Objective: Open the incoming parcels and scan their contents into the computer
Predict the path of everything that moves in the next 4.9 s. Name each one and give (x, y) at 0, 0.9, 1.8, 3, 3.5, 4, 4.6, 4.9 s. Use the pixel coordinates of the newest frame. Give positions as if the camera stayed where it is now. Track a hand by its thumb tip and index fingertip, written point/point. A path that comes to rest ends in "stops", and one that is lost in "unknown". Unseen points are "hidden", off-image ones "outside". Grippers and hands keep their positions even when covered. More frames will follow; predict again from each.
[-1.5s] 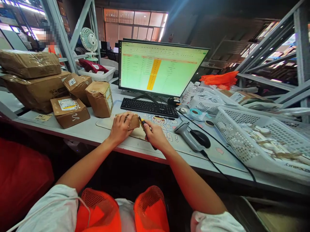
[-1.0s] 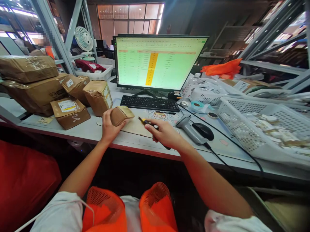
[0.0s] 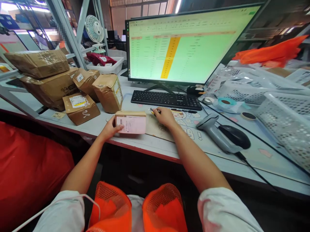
small cardboard parcel with pink label: (131, 122) (128, 122) (123, 124) (134, 121) (135, 122) stops
yellow and black utility knife: (156, 115) (154, 116) (153, 116) (160, 123) (160, 123) (161, 124) (162, 126) (166, 120)
left hand: (124, 125)/(122, 116) (117, 122)/(122, 119) (108, 119)/(119, 115) (129, 133)/(121, 115) (130, 135)/(123, 116) (130, 134)/(123, 116) stops
right hand: (153, 109)/(154, 112) (151, 113)/(151, 116) (151, 113)/(151, 116) (151, 113)/(157, 121) (151, 114)/(158, 122) (151, 116)/(158, 124) (151, 118)/(155, 125) (154, 113)/(160, 120)

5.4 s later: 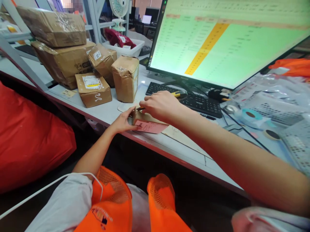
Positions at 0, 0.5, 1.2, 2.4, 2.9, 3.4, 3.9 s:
small cardboard parcel with pink label: (149, 122) (150, 119) (153, 121) (153, 117) (153, 117) (154, 117) (158, 117)
yellow and black utility knife: (176, 96) (191, 126) hidden (205, 141) stops
left hand: (141, 128)/(138, 107) (142, 129)/(139, 105) (150, 127)/(149, 124) (150, 123)/(151, 121) (149, 120)/(155, 113) (148, 132)/(156, 129) (152, 123)/(152, 121)
right hand: (142, 108)/(144, 110) (185, 128)/(189, 127) (154, 117)/(154, 110) (154, 99)/(162, 108) (156, 99)/(157, 107) (159, 99)/(159, 108) (169, 100)/(161, 110)

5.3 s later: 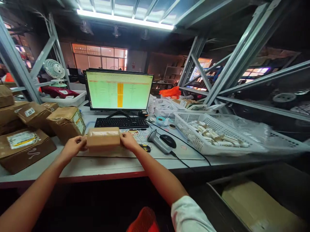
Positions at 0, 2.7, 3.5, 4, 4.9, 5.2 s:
left hand: (91, 140)/(84, 143) (100, 153)/(98, 145) (100, 125)/(102, 123) (106, 125)/(105, 121) stops
right hand: (117, 136)/(120, 139) (183, 144)/(183, 138) (162, 139)/(164, 133) unknown

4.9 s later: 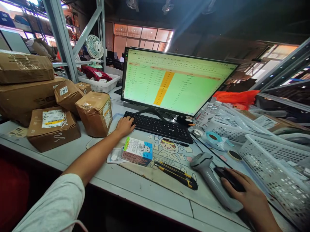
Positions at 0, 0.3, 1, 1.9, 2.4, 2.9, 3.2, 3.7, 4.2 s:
right hand: (222, 178)/(222, 168) (235, 168)/(233, 161) (147, 122)/(148, 122) (153, 123)/(151, 122) (148, 125)/(145, 124) (148, 126)/(145, 123) (144, 124)/(141, 122) (154, 124)/(151, 121) (154, 121)/(151, 119)

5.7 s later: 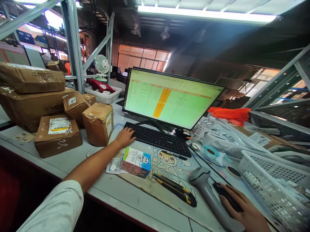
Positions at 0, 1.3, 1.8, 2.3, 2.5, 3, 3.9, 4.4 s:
black computer mouse: (228, 197) (231, 198) (231, 197) (230, 197) (231, 197) (232, 192) (226, 189) (247, 194)
right hand: (221, 196)/(219, 183) (223, 195)/(219, 185) (223, 196)/(219, 185) (224, 196)/(219, 185) (223, 196)/(220, 185) (224, 191)/(223, 180) (219, 188)/(222, 180) (238, 192)/(242, 182)

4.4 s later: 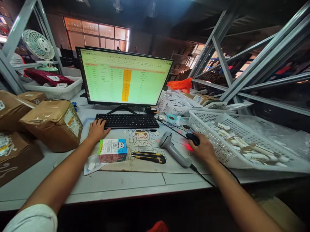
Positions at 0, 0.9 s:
black computer mouse: (193, 139) (181, 139)
right hand: (189, 139)/(190, 132) (177, 140)/(179, 134)

